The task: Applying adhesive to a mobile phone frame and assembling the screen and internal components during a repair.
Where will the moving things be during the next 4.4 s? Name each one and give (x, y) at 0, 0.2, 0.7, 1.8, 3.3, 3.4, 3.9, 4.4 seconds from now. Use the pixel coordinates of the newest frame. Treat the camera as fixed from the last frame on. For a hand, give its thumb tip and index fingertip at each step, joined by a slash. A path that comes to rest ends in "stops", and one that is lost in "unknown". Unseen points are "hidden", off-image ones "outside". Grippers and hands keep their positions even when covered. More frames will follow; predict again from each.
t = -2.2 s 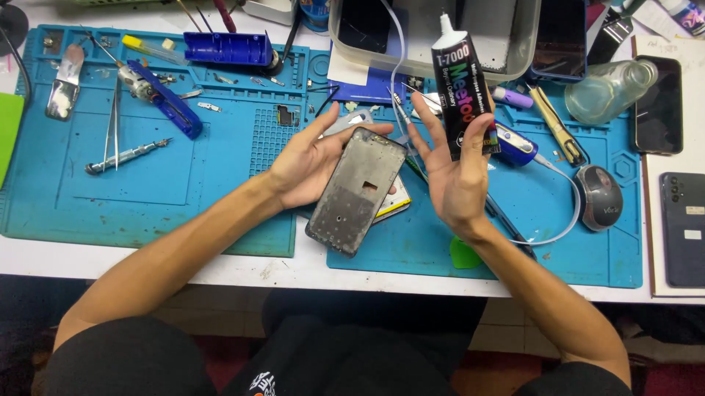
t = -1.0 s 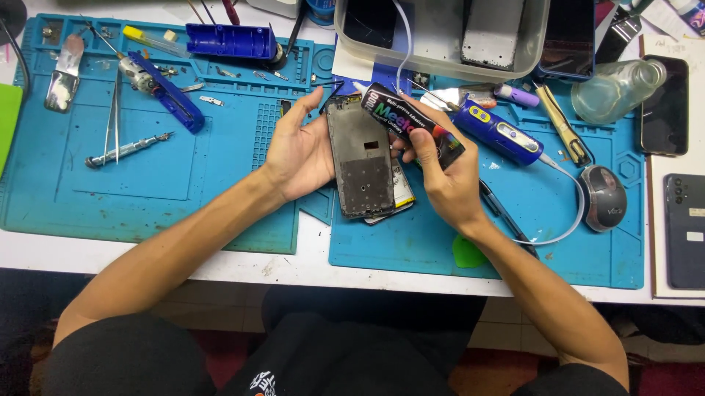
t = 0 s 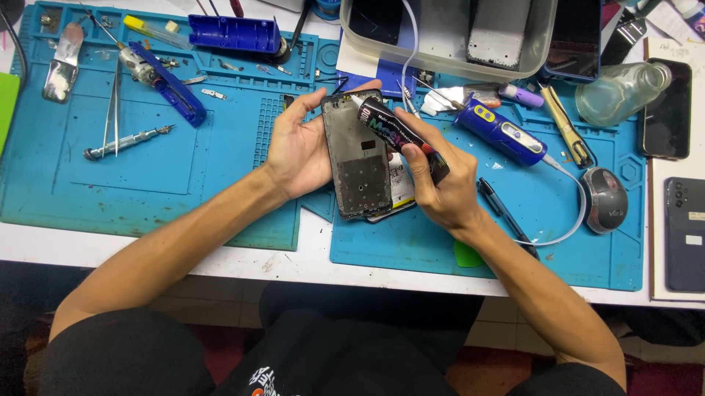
black adhesive tube: (399, 134) (396, 134) (396, 136) (396, 142) (407, 138) stops
gray metal phone frame: (358, 154) (357, 153) (355, 155) (338, 170) stops
left hand: (323, 88)/(378, 95) (323, 87)/(380, 90) (325, 84)/(384, 86) (341, 95)/(395, 131) (344, 96)/(388, 141) stops

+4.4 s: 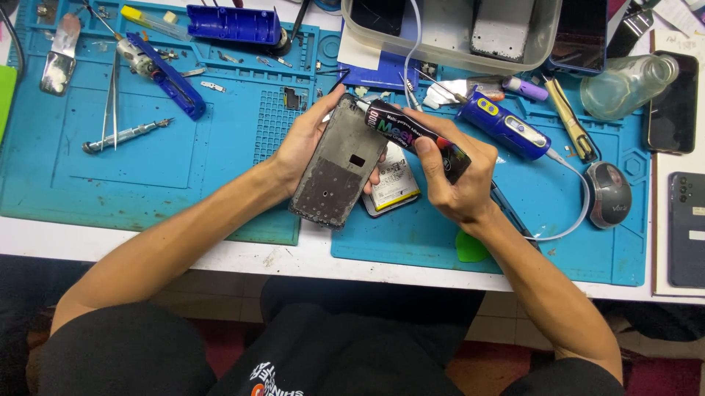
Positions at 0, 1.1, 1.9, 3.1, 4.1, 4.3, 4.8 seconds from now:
black adhesive tube: (413, 136) (399, 137) (399, 127) (402, 128) (399, 132) (399, 130) (390, 140)
gray metal phone frame: (339, 162) (338, 159) (338, 152) (339, 148) (339, 145) stops
left hand: (343, 88)/(392, 133) (335, 89)/(394, 110) (336, 97)/(384, 115) (334, 98)/(390, 117) (344, 88)/(390, 117) (341, 92)/(384, 120) (343, 97)/(376, 122)
right hand: (425, 137)/(408, 114) (408, 145)/(392, 116) (404, 128)/(390, 97) (412, 136)/(397, 109) (409, 142)/(396, 117) (411, 141)/(396, 117) (403, 148)/(388, 123)

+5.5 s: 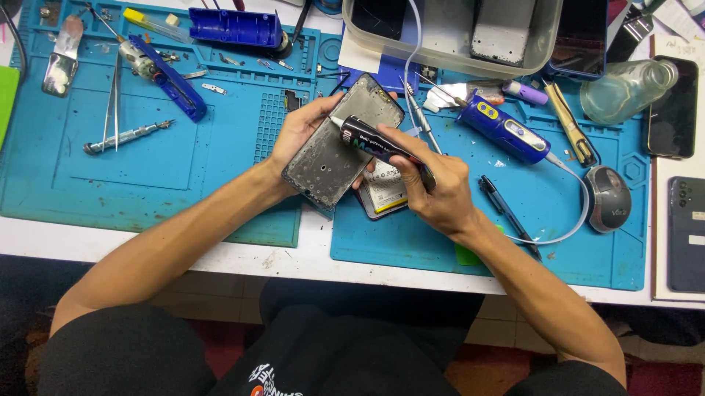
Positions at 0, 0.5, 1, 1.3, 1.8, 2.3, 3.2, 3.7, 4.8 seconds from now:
black adhesive tube: (383, 147) (388, 141) (381, 150) (376, 154) (381, 151) (374, 158) (367, 166) (359, 176) (454, 86)
left hand: (348, 94)/(377, 123) (340, 102)/(371, 130) (346, 98)/(374, 126) (344, 98)/(370, 121) (346, 100)/(368, 121) (342, 105)/(362, 121) (347, 106)/(357, 118) (348, 105)/(360, 119) (353, 106)/(390, 117)
right hand: (398, 157)/(383, 135) (404, 153)/(389, 130) (395, 161)/(382, 137) (389, 162)/(376, 139) (395, 162)/(382, 138) (384, 166)/(371, 141) (381, 176)/(365, 153) (373, 186)/(359, 164) (432, 118)/(448, 86)

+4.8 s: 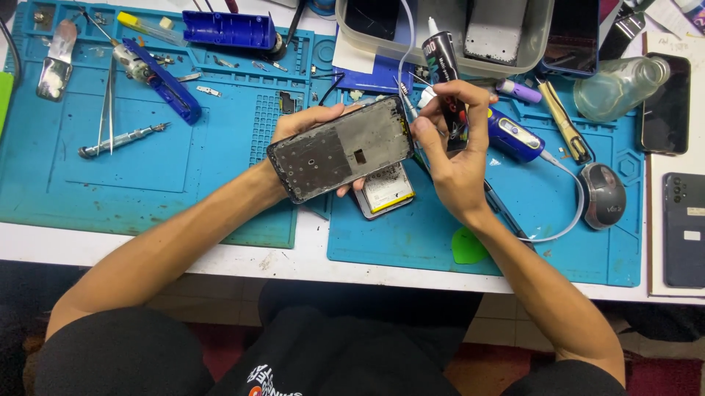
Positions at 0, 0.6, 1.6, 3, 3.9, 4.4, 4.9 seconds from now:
black adhesive tube: (447, 86) (435, 97) (434, 98) (434, 96) (296, 59) (276, 39) (297, 60)
gray metal phone frame: (340, 150) (341, 153) (341, 155) (364, 136) (367, 141) stops
left hand: (347, 106)/(385, 117) (351, 110)/(384, 128) (348, 112)/(388, 126) (354, 119)/(375, 85) (317, 67)/(313, 51) (300, 44)/(300, 54) (326, 61)/(323, 74)
right hand: (426, 118)/(441, 85) (413, 130)/(433, 97) (386, 142)/(428, 100) (492, 105)/(444, 63) (389, 150)/(384, 124) (411, 96)/(395, 74) (444, 99)/(437, 96)

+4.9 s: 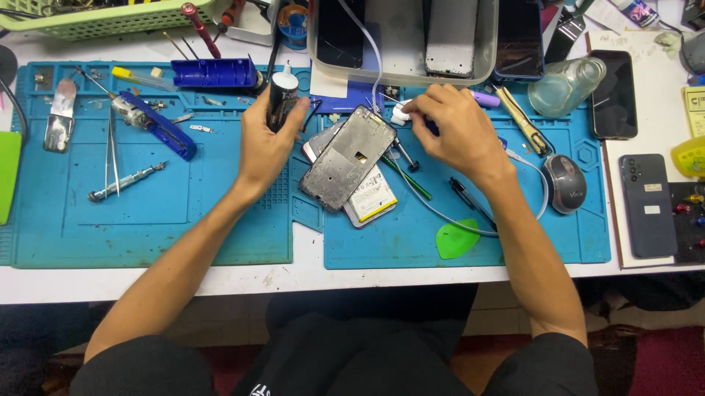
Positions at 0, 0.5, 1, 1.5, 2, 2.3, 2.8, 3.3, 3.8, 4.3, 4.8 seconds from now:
black adhesive tube: (280, 99) (301, 107) (337, 135) (340, 142) (342, 141) (341, 141) (340, 140) (344, 143) (352, 150) (362, 150) (282, 102)
small white tube cap: hidden hidden (398, 120) (395, 130) (396, 130) (396, 131) (393, 129) (392, 131) (376, 147) (336, 111) (301, 81)
left hand: (305, 98)/(304, 107) (317, 113)/(306, 117) (343, 150)/(334, 123) (347, 156)/(340, 125) (347, 156)/(342, 124) (347, 157)/(342, 126) (345, 154)/(340, 124) (343, 157)/(340, 125) (343, 163)/(349, 130) (353, 164)/(350, 126) (283, 109)/(265, 88)
right hand: (414, 116)/(407, 113) (411, 121)/(413, 118) (396, 123)/(392, 113) (395, 131)/(392, 124) (393, 133)/(391, 126) (392, 134)/(390, 128) (388, 137)/(387, 127) (392, 133)/(389, 125) (378, 140)/(384, 159) (381, 133)/(387, 154) (386, 128)/(402, 136)

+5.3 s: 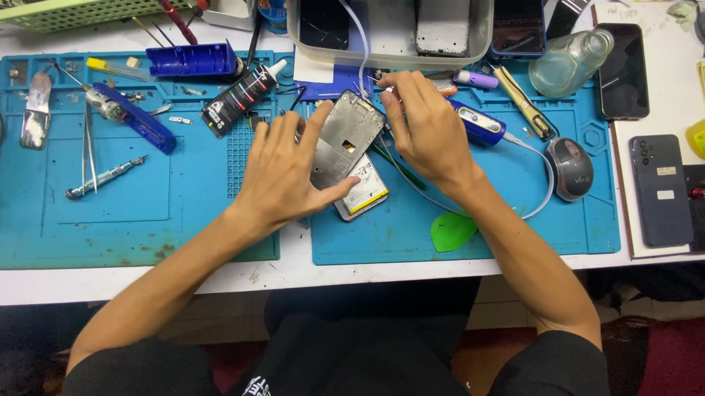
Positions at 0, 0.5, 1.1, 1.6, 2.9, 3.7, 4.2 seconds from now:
gray metal phone frame: (342, 143) (341, 138) (330, 130) (330, 97) (269, 93) (262, 84) (265, 97)
white and yellow phone battery: (362, 187) (362, 187) (362, 187) (362, 187) (362, 187) (356, 174) (386, 109)
pale blue phone back cover: (334, 161) (334, 161) (334, 161) (334, 161) (334, 161) (342, 155) (355, 97)
left hand: (356, 180)/(328, 103) (340, 175)/(333, 108) (339, 141)/(358, 121) (315, 126)/(251, 52) (253, 101)/(296, 65) (245, 89)/(280, 61) (258, 109)/(294, 75)
right hand: (386, 95)/(383, 87) (379, 97)/(380, 87) (374, 112)/(351, 130) (383, 96)/(337, 103) (377, 102)/(369, 113) (347, 177)/(359, 135) (382, 101)/(401, 66)

